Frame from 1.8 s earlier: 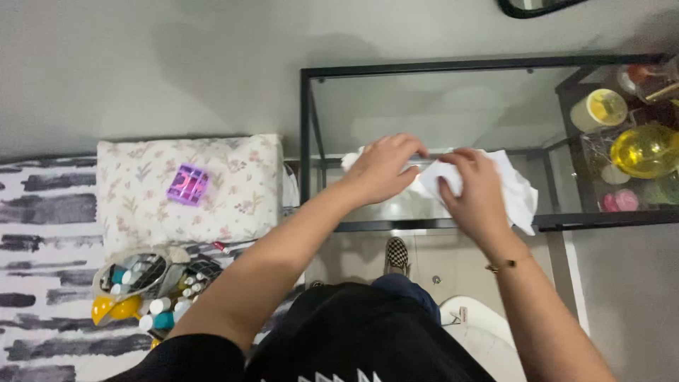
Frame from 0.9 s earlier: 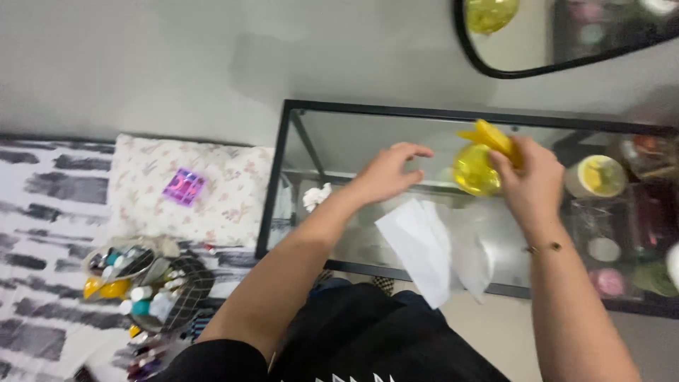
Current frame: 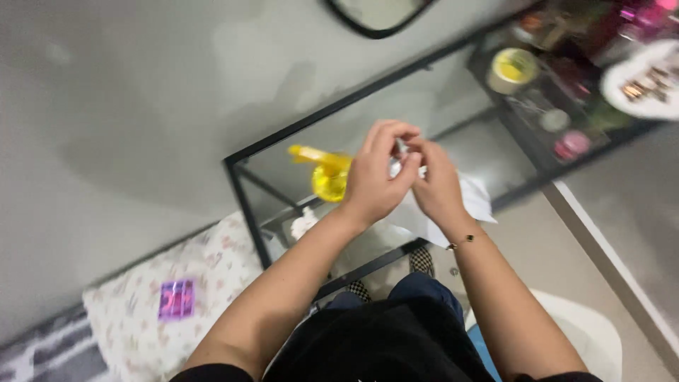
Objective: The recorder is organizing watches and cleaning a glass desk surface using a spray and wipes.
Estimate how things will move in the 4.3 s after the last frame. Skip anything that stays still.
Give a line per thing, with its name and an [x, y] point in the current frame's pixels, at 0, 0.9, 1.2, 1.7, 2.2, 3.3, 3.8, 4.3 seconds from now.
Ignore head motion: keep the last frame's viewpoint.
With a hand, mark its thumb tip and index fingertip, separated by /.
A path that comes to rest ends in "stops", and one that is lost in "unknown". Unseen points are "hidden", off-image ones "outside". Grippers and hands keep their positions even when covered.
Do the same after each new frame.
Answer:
white oval tray with watches: [647, 81] [639, 111] [635, 113] [595, 130] [492, 158] [425, 166] stops
rose gold link watch: [633, 90] [633, 90] [633, 90] [633, 90] [633, 90] [388, 168] [353, 158] [365, 188]
left hand: [415, 156]/[412, 131] [551, 157]/[583, 131] [552, 161]/[582, 130] [510, 176]/[541, 151] [440, 212]/[441, 182] [377, 193]/[366, 149] [367, 166]/[359, 154] [369, 193]/[367, 186]
right hand: [403, 162]/[407, 143] [634, 153]/[660, 143] [622, 151]/[663, 137] [583, 167]/[625, 156] [493, 195]/[534, 181] [399, 180]/[384, 162] [389, 140]/[379, 133] [401, 162]/[388, 153]

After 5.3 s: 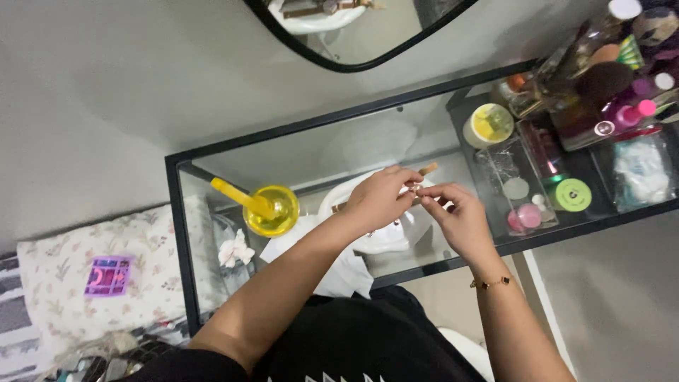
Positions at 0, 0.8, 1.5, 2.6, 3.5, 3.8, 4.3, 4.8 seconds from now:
white oval tray with watches: [377, 215] [377, 215] [377, 215] [377, 215] [444, 195] [450, 192] [468, 191] [468, 191]
small dark brooch: [458, 199] [458, 199] [458, 199] [458, 199] [458, 199] [479, 193] [517, 184] [557, 174]
left hand: [414, 196]/[419, 179] [485, 181]/[484, 174] [625, 55]/[630, 31] [436, 162]/[427, 148] [416, 238]/[410, 218] [444, 243]/[427, 218] [450, 230]/[445, 225] [494, 192]/[489, 191]
right hand: [424, 202]/[420, 191] [480, 184]/[480, 178] [656, 15]/[664, 11] [479, 198]/[472, 195] [478, 196]/[467, 186] [488, 197]/[470, 198] [485, 187]/[481, 184] [506, 183]/[498, 180]

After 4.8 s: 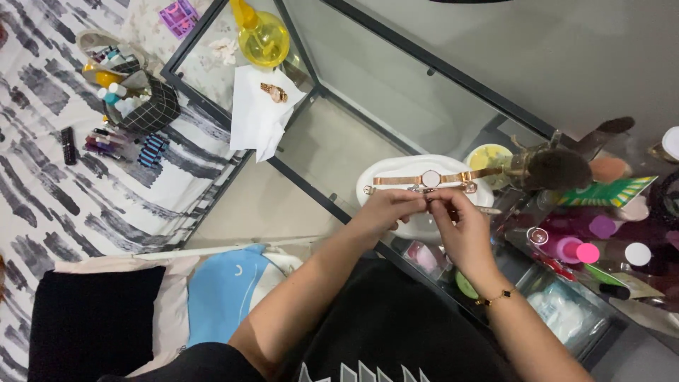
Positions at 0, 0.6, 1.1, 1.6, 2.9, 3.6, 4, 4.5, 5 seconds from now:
small silver brooch: hidden hidden [402, 214] hidden [538, 242] [576, 236] [591, 243] outside outside
small dark brooch: [428, 198] [425, 206] [428, 216] hidden outside outside outside outside outside
left hand: [422, 205]/[426, 206] [421, 213]/[420, 206] [393, 217]/[395, 210] [399, 222]/[395, 216] [536, 234]/[531, 231] [590, 243]/[607, 241] [606, 256]/[608, 240] outside outside
right hand: [433, 204]/[432, 197] [428, 214]/[430, 211] [431, 221]/[424, 206] [412, 218]/[406, 207] [584, 257]/[588, 230] [631, 261]/[632, 246] [659, 266]/[678, 252] outside outside

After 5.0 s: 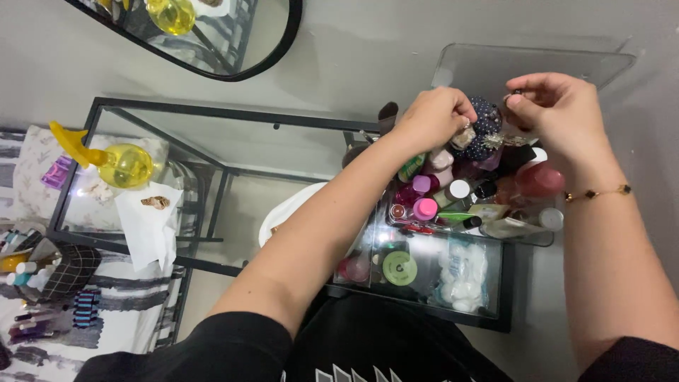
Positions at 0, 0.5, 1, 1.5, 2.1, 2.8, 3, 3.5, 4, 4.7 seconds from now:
small silver brooch: [467, 123] [466, 123] [464, 122] [463, 116] [473, 109] [481, 108] [485, 107] [485, 113] [489, 106] [489, 104]
small dark brooch: [516, 93] [502, 100] [494, 102] hidden hidden hidden hidden hidden hidden hidden
left hand: [468, 120]/[470, 118] [468, 119]/[470, 118] [466, 122]/[468, 119] [464, 114]/[469, 113] [473, 109]/[479, 110] [481, 105]/[484, 102] [487, 103]/[490, 104] [485, 108]/[487, 108] [488, 106]/[487, 112] [494, 100]/[487, 109]
right hand: [510, 100]/[509, 88] [501, 103]/[500, 92] [502, 104]/[496, 90] [516, 105]/[507, 99] [487, 127]/[496, 110] [488, 128]/[495, 111] [487, 127]/[495, 111] [486, 129]/[493, 114] [488, 131]/[496, 102] [489, 122]/[494, 106]

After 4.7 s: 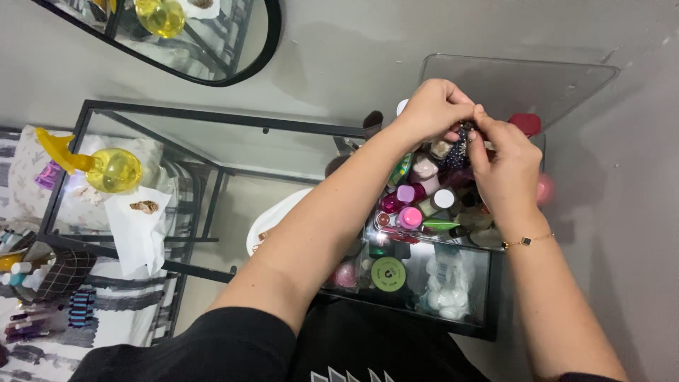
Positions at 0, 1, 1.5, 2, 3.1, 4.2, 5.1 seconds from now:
small silver brooch: [475, 110] [462, 109] [463, 114] [466, 113] [452, 118] hidden [485, 112]
left hand: [479, 107]/[474, 115] [461, 106]/[461, 106] [461, 106]/[462, 114] [468, 106]/[467, 112] [447, 115]/[442, 111] [266, 253]/[268, 243] [283, 215]/[287, 208]
right hand: [473, 130]/[477, 115] [467, 134]/[469, 109] [467, 133]/[471, 117] [468, 134]/[472, 113] [461, 135]/[469, 114] [280, 252]/[282, 246] [285, 219]/[283, 200]

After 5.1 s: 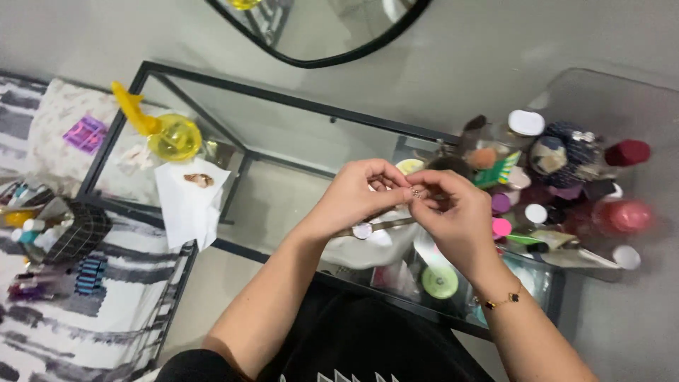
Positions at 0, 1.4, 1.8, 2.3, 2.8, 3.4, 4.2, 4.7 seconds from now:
left hand: [409, 194]/[405, 190] [582, 155]/[591, 115] [578, 151]/[582, 119] [577, 151]/[584, 111] [347, 177]/[344, 155] [313, 224]/[316, 209] [568, 134]/[583, 116] [578, 126]/[583, 111]
right hand: [409, 199]/[410, 180] [615, 136]/[622, 130] [601, 135]/[605, 132] [608, 134]/[616, 120] [415, 203]/[411, 195] [336, 243]/[331, 235] [634, 132]/[633, 126] [600, 112]/[598, 111]

